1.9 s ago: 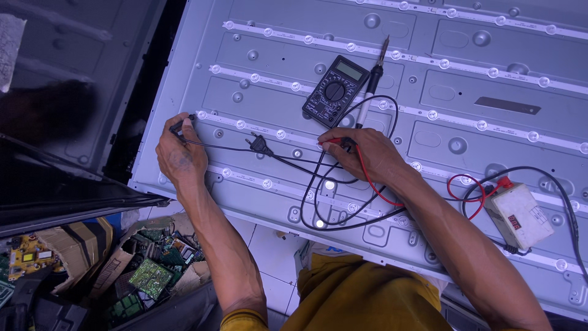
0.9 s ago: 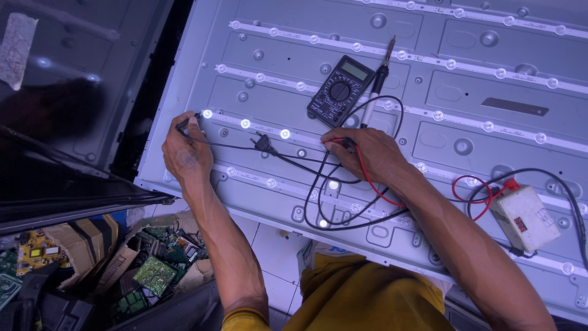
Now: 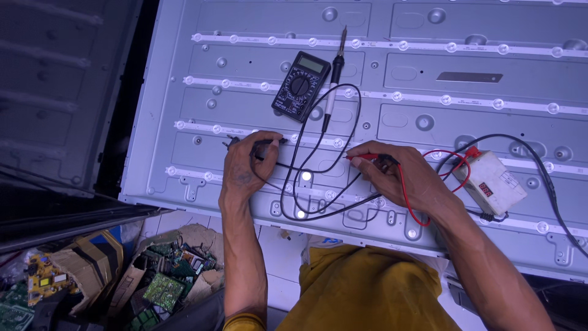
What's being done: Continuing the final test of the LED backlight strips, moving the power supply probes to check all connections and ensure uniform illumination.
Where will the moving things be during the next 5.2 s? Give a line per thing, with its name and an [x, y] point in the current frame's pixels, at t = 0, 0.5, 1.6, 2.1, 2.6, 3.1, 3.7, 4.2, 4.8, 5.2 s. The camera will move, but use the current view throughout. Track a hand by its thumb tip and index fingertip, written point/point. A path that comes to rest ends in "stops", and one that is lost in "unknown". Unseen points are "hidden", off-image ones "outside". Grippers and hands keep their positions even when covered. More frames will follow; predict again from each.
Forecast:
red test probe: [367, 157] [371, 153] [393, 140] [407, 145] [398, 147] [398, 147] [397, 144] [401, 144] [486, 133] [498, 155]
black test probe: [267, 143] [267, 140] [269, 139] [272, 137] [274, 135] [273, 136] [279, 134] [359, 132] [369, 137] [370, 135]
white power supply box: [492, 184] [492, 184] [492, 184] [492, 184] [492, 184] [492, 184] [492, 184] [492, 184] [456, 163] [459, 175]
left hand: [276, 143]/[282, 139] [272, 140]/[279, 137] [272, 136]/[280, 137] [275, 137]/[283, 137] [279, 135]/[286, 131] [277, 137]/[286, 133] [284, 137]/[290, 133] [368, 142]/[374, 137] [379, 145]/[381, 140] [378, 140]/[380, 139]
right hand: [357, 160]/[347, 156] [364, 157]/[354, 150] [386, 142]/[381, 137] [401, 153]/[394, 146] [393, 151]/[385, 143] [393, 150]/[385, 144] [393, 150]/[387, 148] [395, 150]/[387, 147] [471, 139]/[465, 127] [462, 190]/[482, 147]

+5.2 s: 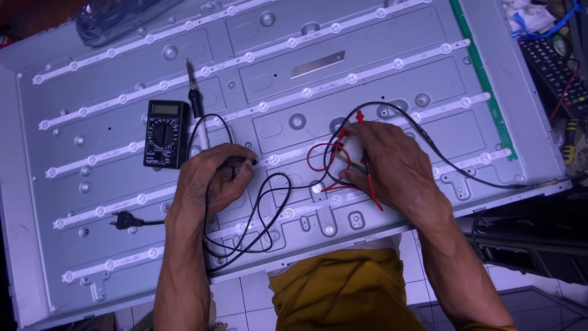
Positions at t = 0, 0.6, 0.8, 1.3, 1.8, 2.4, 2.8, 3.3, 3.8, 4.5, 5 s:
red test probe: [362, 131] [341, 166] [356, 127] [358, 131] [368, 116] [379, 116] [392, 111] [431, 113] [391, 132] [421, 126] [415, 125]
black test probe: [238, 160] [240, 161] [240, 162] [237, 161] [239, 160] [242, 161] [243, 164] [251, 165] [245, 166] stops
white power supply box: [353, 156] [350, 183] [357, 184] stops
left hand: [248, 162]/[252, 160] [252, 162]/[254, 158] [251, 163]/[253, 159] [249, 163]/[251, 160] [250, 161]/[251, 158] [251, 167]/[256, 163] [253, 167]/[258, 165] [254, 172]/[264, 167] [250, 172]/[259, 165] stops
right hand: [348, 174]/[348, 128] [345, 202]/[328, 165] [336, 177]/[336, 135] [345, 135]/[343, 131] [352, 130]/[349, 118] [367, 119]/[363, 107] [384, 112]/[380, 95] [425, 110]/[412, 116] [381, 129]/[375, 132] [406, 123]/[404, 134] [403, 131]/[405, 141]

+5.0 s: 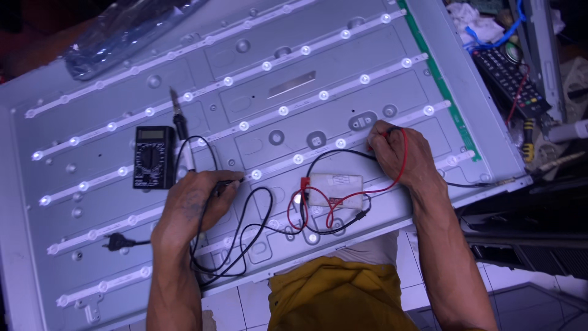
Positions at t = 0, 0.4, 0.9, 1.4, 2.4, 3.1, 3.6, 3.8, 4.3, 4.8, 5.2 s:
red test probe: [385, 132] [393, 132] [389, 129] [382, 131] [380, 139] [374, 142] [375, 145] [380, 147] [433, 114] [408, 128] [402, 127]
black test probe: [228, 182] [249, 188] [260, 193] [255, 193] [222, 181] [232, 180] [234, 181] [233, 182] [236, 178] [244, 179] [243, 181]
left hand: [236, 186]/[242, 178] [255, 195]/[266, 189] [265, 197]/[273, 197] [260, 197]/[269, 195] [228, 181]/[239, 176] [235, 183]/[242, 180] [239, 185]/[244, 180] [238, 188]/[243, 181] [240, 179]/[245, 180] [242, 183]/[246, 178] [242, 185]/[247, 180]
right hand: [374, 138]/[378, 147] [384, 132]/[383, 141] [379, 130]/[379, 138] [368, 131]/[366, 136] [373, 140]/[373, 151] [367, 142]/[366, 150] [367, 150]/[367, 153] [369, 151]/[368, 153] [427, 104]/[415, 95] [403, 124]/[392, 132] [399, 121]/[387, 130]

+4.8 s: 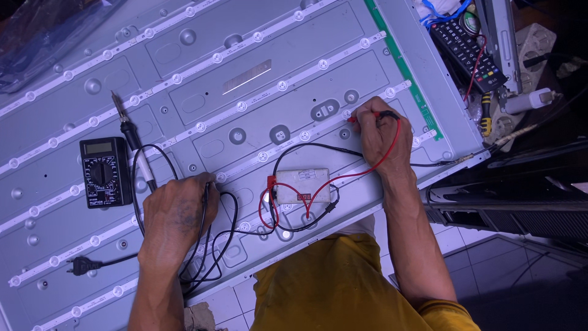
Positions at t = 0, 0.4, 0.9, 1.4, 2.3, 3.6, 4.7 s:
red test probe: [370, 115] [364, 114] [359, 112] [358, 113] [384, 103] [456, 57] [306, 48]
black test probe: [208, 187] [207, 189] [204, 190] [202, 188] [317, 122] [418, 92] [329, 96]
black remote control: [467, 55] [467, 55] [467, 55] [467, 55] [467, 55] [471, 52] [350, 73]
left hand: [206, 192]/[211, 185] [206, 194]/[211, 187] [205, 194]/[209, 185] [206, 191]/[211, 191] [326, 120]/[333, 115] [444, 87]/[430, 96] [318, 79]/[331, 89]
right hand: [364, 112]/[355, 120] [360, 109]/[350, 118] [356, 107]/[348, 118] [350, 112]/[346, 119] [379, 102]/[372, 109] [455, 84]/[474, 28] [365, 95]/[341, 54]

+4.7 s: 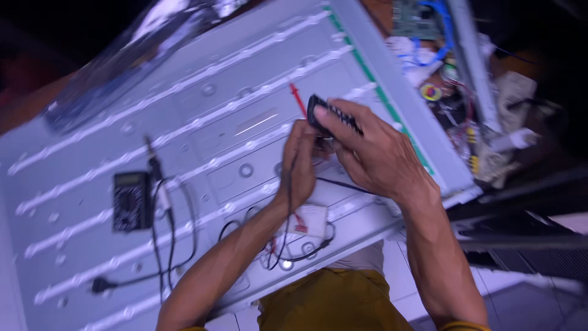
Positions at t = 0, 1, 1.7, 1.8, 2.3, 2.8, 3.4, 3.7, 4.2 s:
red test probe: [300, 103] [255, 145] [192, 158] [200, 155] [201, 158] [201, 161] [194, 167] [209, 158] [208, 161]
black test probe: [320, 141] hidden hidden hidden hidden hidden hidden hidden [239, 175]
black remote control: [338, 121] [270, 180] [222, 187] [226, 187] [236, 184] [232, 190] [237, 193] [251, 184] [281, 178]
left hand: [310, 127]/[322, 135] [257, 176]/[274, 177] [213, 195]/[227, 176] [219, 191]/[232, 177] [217, 196]/[238, 193] [208, 196]/[236, 180] [197, 204]/[233, 198] [224, 189]/[241, 188] [221, 186]/[241, 182]
right hand: [346, 141]/[321, 112] [281, 203]/[242, 192] [237, 210]/[193, 205] [239, 211]/[195, 204] [251, 210]/[207, 197] [248, 217]/[200, 210] [246, 219]/[203, 193] [257, 212]/[216, 169] [266, 204]/[265, 180]

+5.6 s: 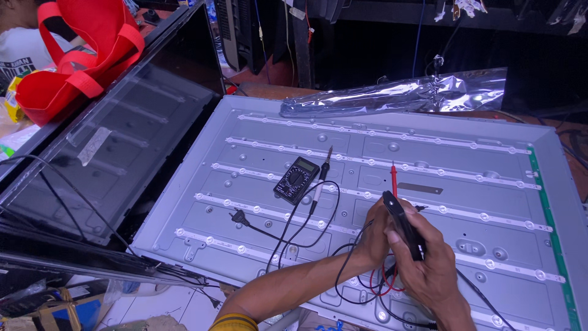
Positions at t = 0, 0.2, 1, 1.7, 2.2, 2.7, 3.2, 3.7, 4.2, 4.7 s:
red test probe: [394, 181] [391, 180] [401, 187] [499, 228] [546, 273] [526, 270] outside outside [580, 236] [576, 233]
black test probe: [415, 209] [415, 207] [468, 233] [510, 255] [539, 287] [492, 279] [497, 243] [537, 228] [511, 237] [495, 233]
black remote control: [403, 226] [402, 223] [433, 224] outside outside hidden hidden hidden hidden hidden
left hand: [391, 207]/[411, 212] [389, 210]/[409, 210] [398, 207]/[408, 217] [492, 243]/[489, 255] [531, 283]/[524, 297] [516, 287]/[503, 287] [508, 250]/[521, 244] [537, 227]/[551, 220] [485, 260]/[517, 247] [470, 260]/[502, 240]
right hand: [394, 241]/[412, 213] [393, 237]/[408, 209] [417, 232]/[438, 197] [569, 249]/outside outside [545, 288]/[532, 278] [572, 234]/[578, 215] outside [577, 232]/[569, 227] [574, 231]/[566, 225]

